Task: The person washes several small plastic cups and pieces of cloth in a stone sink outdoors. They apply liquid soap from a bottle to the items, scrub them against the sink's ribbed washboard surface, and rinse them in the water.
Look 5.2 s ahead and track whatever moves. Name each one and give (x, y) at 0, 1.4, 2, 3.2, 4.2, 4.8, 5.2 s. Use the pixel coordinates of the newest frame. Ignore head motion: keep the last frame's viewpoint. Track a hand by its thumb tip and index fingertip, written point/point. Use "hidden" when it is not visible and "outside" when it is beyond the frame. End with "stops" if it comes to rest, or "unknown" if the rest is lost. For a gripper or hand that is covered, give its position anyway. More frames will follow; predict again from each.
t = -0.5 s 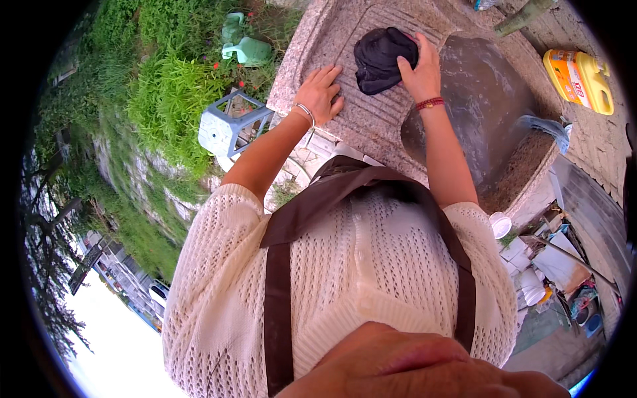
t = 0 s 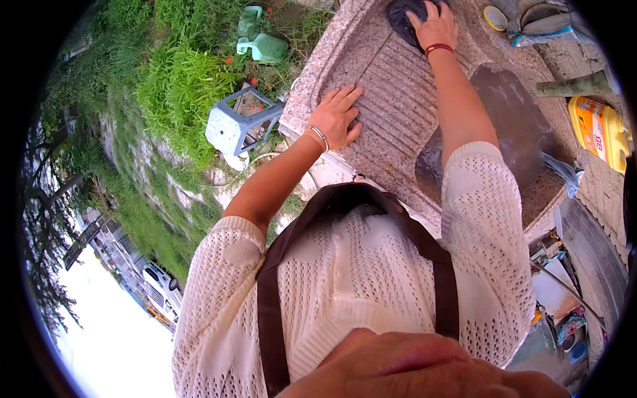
dark navy cloth: (409, 19) (415, 94) (421, 79) (426, 80) (420, 97) hidden hidden
left hand: (359, 122)/(354, 111) (426, 82)/(423, 76) (429, 74)/(431, 67) (431, 68)/(436, 52) (406, 116)/(418, 92) (408, 110)/(420, 86) (403, 112)/(417, 88)
right hand: (408, 16)/(426, 1) (432, 73)/(435, 79) (441, 64)/(441, 68) (440, 52)/(442, 59) (414, 90)/(419, 95) (417, 83)/(421, 87) (415, 88)/(418, 93)

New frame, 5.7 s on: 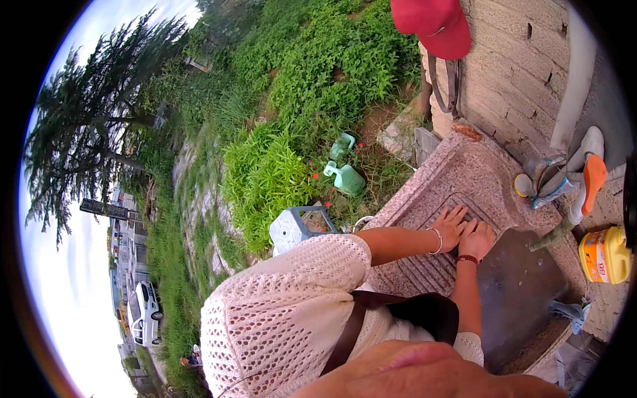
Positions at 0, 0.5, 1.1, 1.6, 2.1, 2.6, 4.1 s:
dark navy cloth: hidden (461, 250) (449, 268) (446, 279) (488, 279) (493, 276) hidden
left hand: (462, 234)/(468, 218) (461, 239)/(466, 225) (436, 258)/(439, 253) (447, 274)/(454, 263) (494, 269)/(496, 261) (506, 268)/(509, 247) (448, 277)/(455, 257)
right hand: (476, 217)/(478, 222) (471, 227)/(478, 227) (456, 272)/(461, 263) (454, 272)/(456, 264) (498, 275)/(505, 276) (515, 274)/(515, 270) (478, 314)/(482, 313)

